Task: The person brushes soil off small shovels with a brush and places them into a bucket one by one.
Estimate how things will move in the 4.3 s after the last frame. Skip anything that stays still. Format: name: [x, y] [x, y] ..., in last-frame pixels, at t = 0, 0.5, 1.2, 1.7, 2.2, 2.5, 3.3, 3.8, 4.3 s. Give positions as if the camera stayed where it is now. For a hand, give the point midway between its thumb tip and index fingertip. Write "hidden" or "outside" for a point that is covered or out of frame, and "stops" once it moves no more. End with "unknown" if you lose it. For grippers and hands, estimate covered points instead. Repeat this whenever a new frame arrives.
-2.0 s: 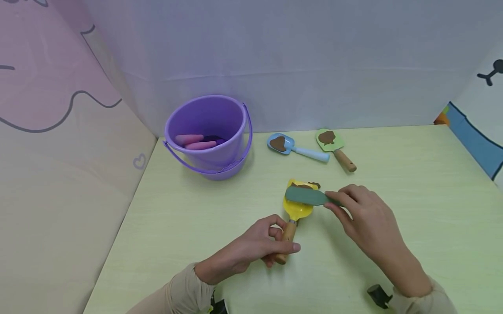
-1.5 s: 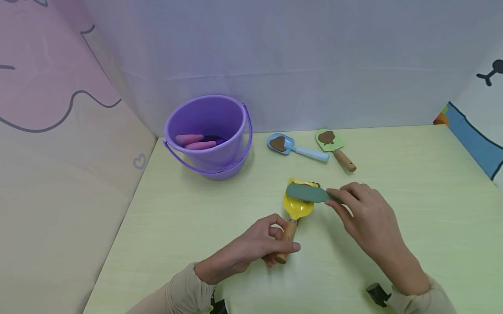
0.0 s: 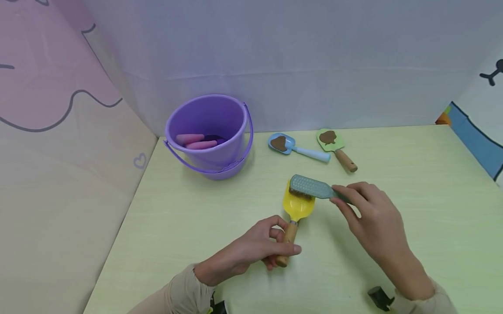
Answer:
dark green brush: [323, 190] [319, 197] [326, 188] [328, 185] [319, 193] [319, 200] [326, 189] [330, 182] [324, 192]

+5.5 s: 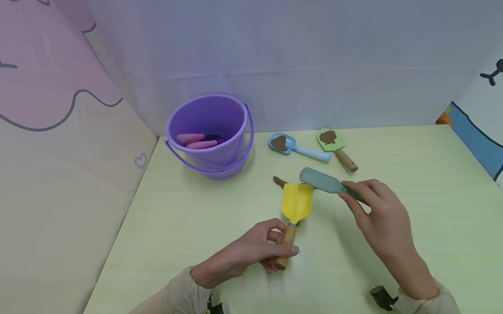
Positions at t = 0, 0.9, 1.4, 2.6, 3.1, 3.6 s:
yellow shovel with wooden handle: [293, 222] [274, 204] [247, 177] [196, 117] [208, 124] [211, 130]
dark green brush: [333, 186] [345, 181] [341, 184] [339, 188] [336, 189] [334, 190]
left hand: [292, 244] [268, 225] [241, 199] [186, 128] [193, 127] [198, 132]
right hand: [341, 193] [352, 188] [350, 192] [346, 195] [343, 196] [341, 196]

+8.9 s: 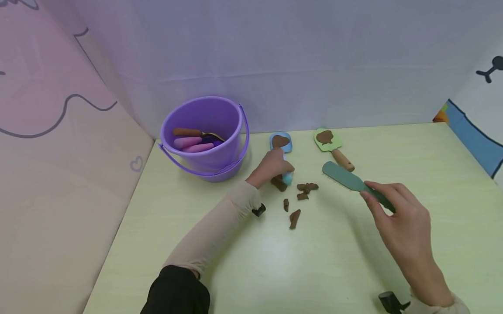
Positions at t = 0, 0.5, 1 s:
dark green brush: [356, 183] [352, 179] [341, 165]
right hand: [363, 191] [359, 186] [348, 172]

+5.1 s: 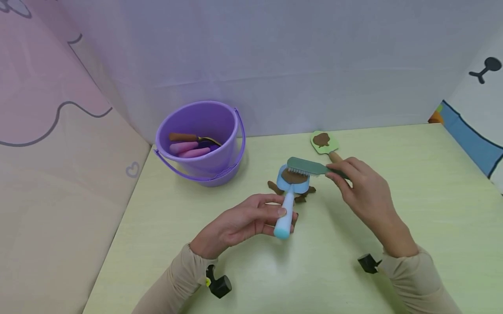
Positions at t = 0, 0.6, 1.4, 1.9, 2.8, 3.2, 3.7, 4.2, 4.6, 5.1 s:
dark green brush: [317, 169] [311, 178] [312, 179] [313, 176] [316, 170] [315, 174] [313, 178] [311, 175] [311, 173] [312, 171]
right hand: [326, 175] [320, 182] [320, 184] [320, 180] [325, 173] [324, 177] [321, 182] [320, 179] [318, 175] [321, 173]

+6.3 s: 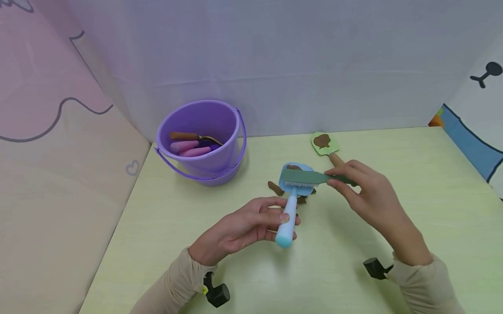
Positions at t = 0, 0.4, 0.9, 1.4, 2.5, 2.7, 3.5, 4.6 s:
dark green brush: [317, 178] [317, 178] [319, 174] [324, 167] [319, 174] [318, 176] [325, 167] [316, 180]
right hand: [327, 181] [326, 183] [329, 178] [334, 170] [329, 178] [328, 180] [334, 171] [325, 184]

